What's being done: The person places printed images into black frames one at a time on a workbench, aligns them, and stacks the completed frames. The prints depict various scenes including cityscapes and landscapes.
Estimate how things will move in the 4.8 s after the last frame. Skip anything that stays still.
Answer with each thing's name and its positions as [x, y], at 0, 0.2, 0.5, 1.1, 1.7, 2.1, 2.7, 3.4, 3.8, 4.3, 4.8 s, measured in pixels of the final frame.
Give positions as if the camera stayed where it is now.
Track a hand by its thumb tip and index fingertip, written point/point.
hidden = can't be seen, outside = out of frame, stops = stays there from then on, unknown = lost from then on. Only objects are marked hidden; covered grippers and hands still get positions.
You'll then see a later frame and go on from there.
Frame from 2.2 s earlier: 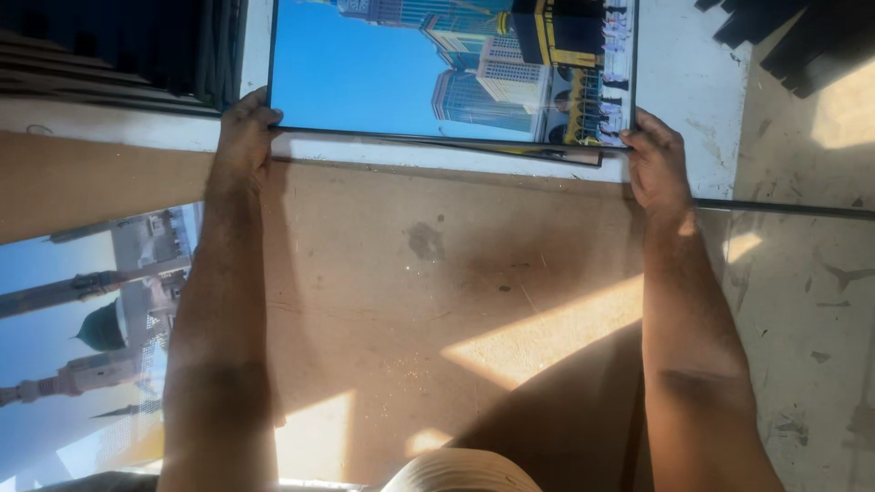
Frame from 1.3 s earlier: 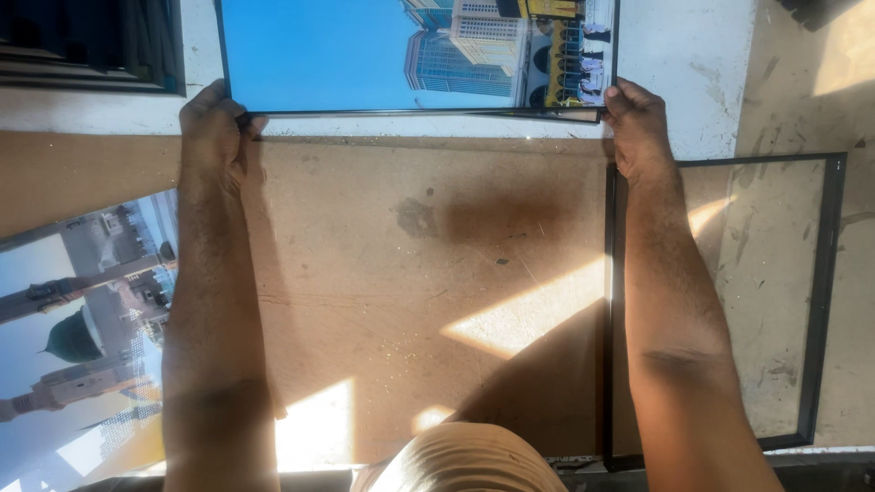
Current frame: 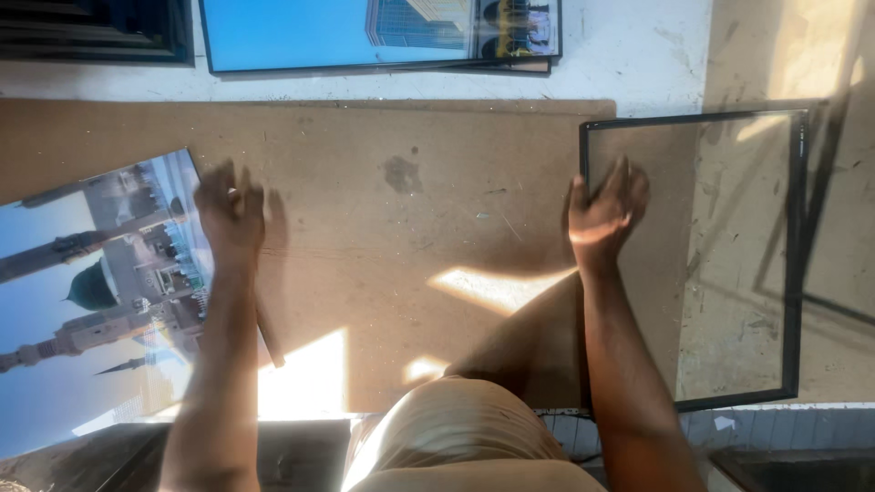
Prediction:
green-domed mosque print: [89, 303] [89, 303] [78, 314] [190, 265] [183, 284] [182, 289] [192, 283] [197, 279] [204, 284] [270, 289] [398, 306]
black picture frame: [693, 262] [679, 267] [579, 317] [512, 320] [493, 315] stops
left hand: [247, 193]/[225, 171] [241, 335]/[231, 318] [205, 381]/[190, 362] [55, 423]/[37, 425] [82, 424]/[47, 427] [93, 426]/[47, 427] [107, 419]/[46, 432] [107, 417]/[64, 421] [42, 417]/[31, 423] [87, 433]/[77, 408] [249, 405]/[234, 378]
right hand: [575, 181]/[621, 162] [563, 297]/[584, 280] [502, 387]/[503, 367] [498, 436]/[487, 411] [309, 378]/[345, 342] [313, 361]/[351, 339] [301, 367]/[341, 334] [322, 338]/[360, 337] [315, 352]/[335, 329] [422, 408]/[430, 367] [542, 404]/[552, 373]

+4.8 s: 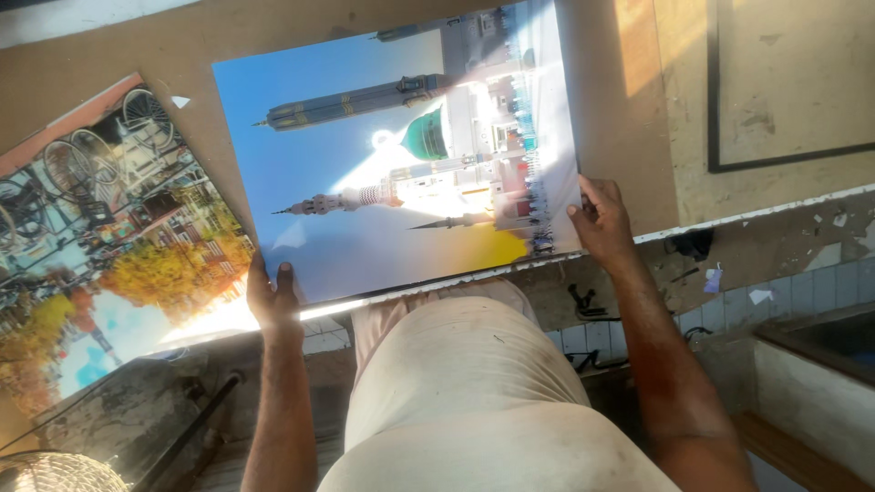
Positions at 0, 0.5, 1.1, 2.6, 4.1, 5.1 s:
green-domed mosque print: [407, 153] [410, 174] [416, 169] [417, 181] [417, 176] [402, 140]
black picture frame: [505, 119] [505, 119] [417, 169] [418, 181] [417, 177] [404, 147]
left hand: [284, 265]/[263, 243] [289, 282]/[281, 266] [285, 280]/[265, 263] [274, 326]/[281, 307] [262, 115]/[228, 109] [181, 70]/[181, 70]
right hand: [570, 211]/[576, 175] [572, 226]/[577, 191] [579, 228]/[589, 194] [599, 257]/[594, 245] [550, 55]/[576, 27] outside

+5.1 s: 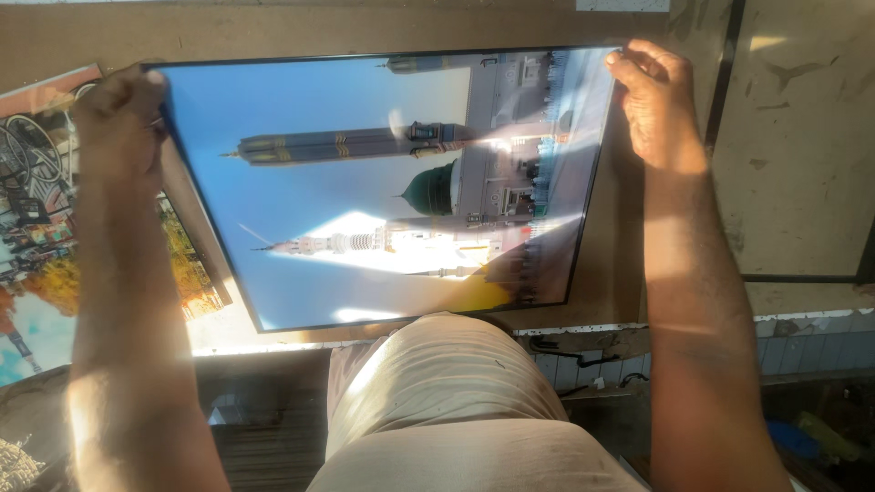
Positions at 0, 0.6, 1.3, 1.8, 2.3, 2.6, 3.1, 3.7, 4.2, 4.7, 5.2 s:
green-domed mosque print: [399, 195] [412, 193] [402, 213] [417, 196] [418, 201] [408, 184] [417, 171] outside outside outside outside
black picture frame: [399, 195] [412, 193] [402, 213] [417, 196] [418, 201] [408, 184] [417, 171] outside outside outside outside
left hand: [160, 80]/[161, 79] [261, 296]/[252, 282] [372, 324]/[345, 292] [411, 312]/[409, 282] [411, 325]/[387, 281] [290, 303]/[241, 283] [226, 281]/[229, 254] outside outside outside outside
right hand: [617, 68]/[623, 52] [572, 273]/[583, 258] [504, 232]/[529, 194] [418, 104]/[435, 78] [432, 180]/[459, 123] [539, 281]/[588, 258] [595, 283]/[594, 254] outside outside outside outside

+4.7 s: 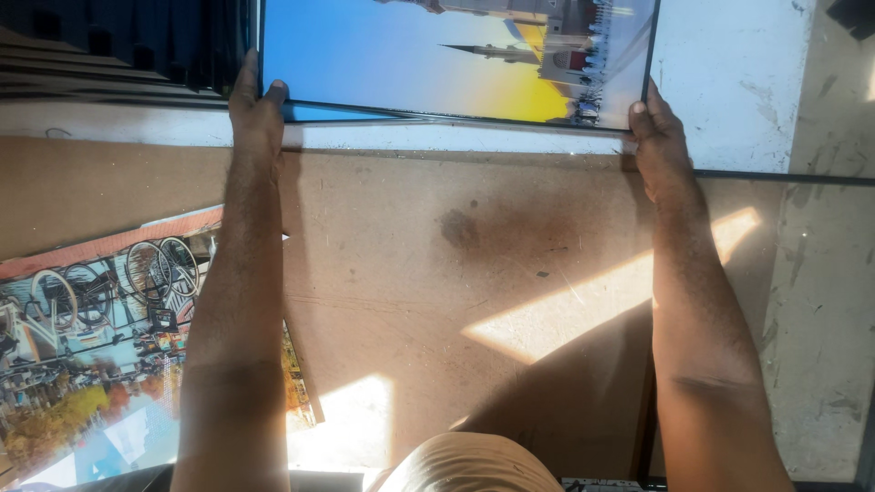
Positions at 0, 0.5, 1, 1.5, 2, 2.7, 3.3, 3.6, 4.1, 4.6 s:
green-domed mosque print: [458, 27] outside outside outside [409, 130] stops
black picture frame: [458, 27] outside outside outside [409, 130] stops
bicycles and autumn canal print: [137, 355] [137, 355] [137, 355] [137, 355] [137, 355] [146, 335] [233, 319] [234, 319] [244, 316] [240, 335]
black picture frame: [779, 342] [779, 342] [779, 342] [779, 342] [701, 383] [487, 408] outside stops
left hand: [277, 82]/[255, 53] [294, 65]/[243, 55] [418, 115]/[393, 57] [395, 135]/[362, 74] [359, 434]/[336, 402] [85, 487]/outside outside outside [113, 488]/outside outside/[58, 481]
right hand: [637, 100]/[641, 75] [623, 98]/[658, 71] [502, 125]/[540, 59] [519, 193]/[561, 140] [579, 446]/[590, 429] outside [353, 464]/[384, 413] [347, 443]/[389, 412] [361, 416]/[392, 399] [337, 483]/[347, 425]

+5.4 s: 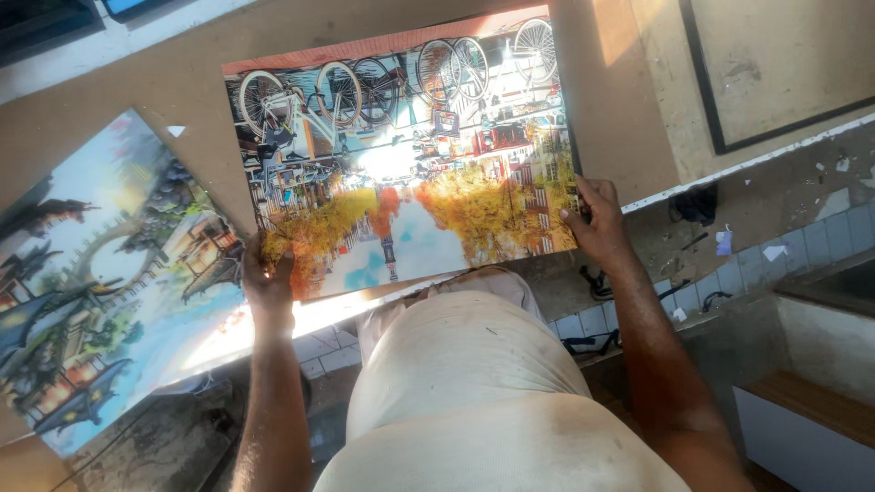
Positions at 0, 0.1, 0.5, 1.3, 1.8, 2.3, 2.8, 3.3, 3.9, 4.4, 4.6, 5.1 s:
bicycles and autumn canal print: [407, 156] [409, 155] [408, 156] [416, 169] [424, 167] [430, 169] [430, 175] [433, 173] [428, 162] [422, 162] [413, 166] [397, 147]
black picture frame: [419, 145] [419, 145] [419, 145] [406, 188] [391, 201] [401, 198] [400, 206] [410, 198] [412, 178] [411, 168] [404, 166] [391, 130]
left hand: [288, 250]/[266, 232] [293, 250]/[271, 233] [299, 261]/[273, 244] [304, 265]/[279, 248] [301, 280]/[260, 264] [320, 315]/[311, 295] [302, 316]/[306, 291] [302, 310]/[304, 289] [317, 306]/[319, 291] [319, 283]/[304, 278] [286, 207]/[254, 200] [213, 81]/[216, 79]
right hand: [563, 212]/[574, 173] [564, 209]/[576, 171] [568, 204]/[579, 167] [575, 208]/[586, 176] [591, 219]/[607, 193] [621, 239]/[623, 227] [629, 239]/[628, 220] [627, 239]/[627, 220] [611, 228]/[607, 221] [599, 197]/[611, 188] [575, 134]/[597, 116] outside

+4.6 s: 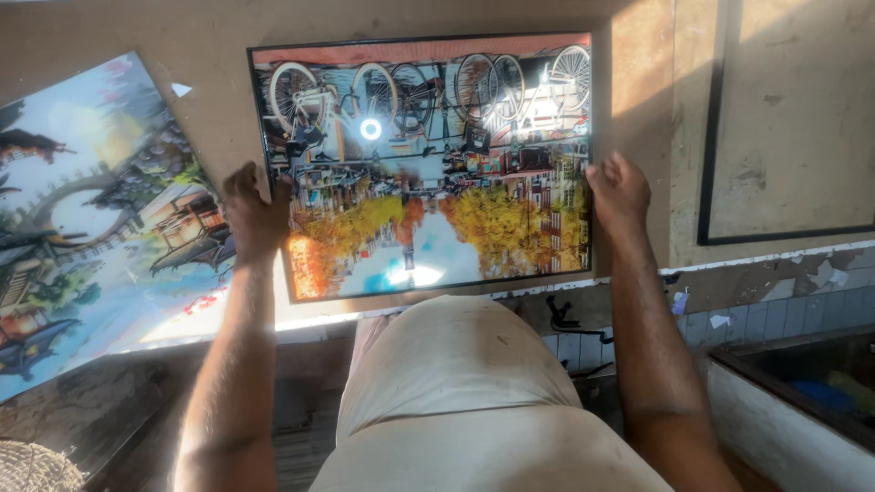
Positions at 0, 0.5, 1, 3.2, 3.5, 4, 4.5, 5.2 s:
bicycles and autumn canal print: [429, 167] [415, 149] [411, 126] [424, 148] [417, 141] [426, 147] outside outside
black picture frame: [429, 167] [415, 149] [411, 126] [424, 148] [417, 141] [426, 147] outside outside
left hand: [286, 182]/[253, 168] [235, 32]/[238, 31] [175, 36]/[173, 31] [433, 274]/[424, 234] [336, 261]/[282, 247] [252, 278]/[254, 258] [114, 86]/[115, 53] outside
right hand: [591, 169]/[613, 156] [582, 22]/[580, 24] outside unknown

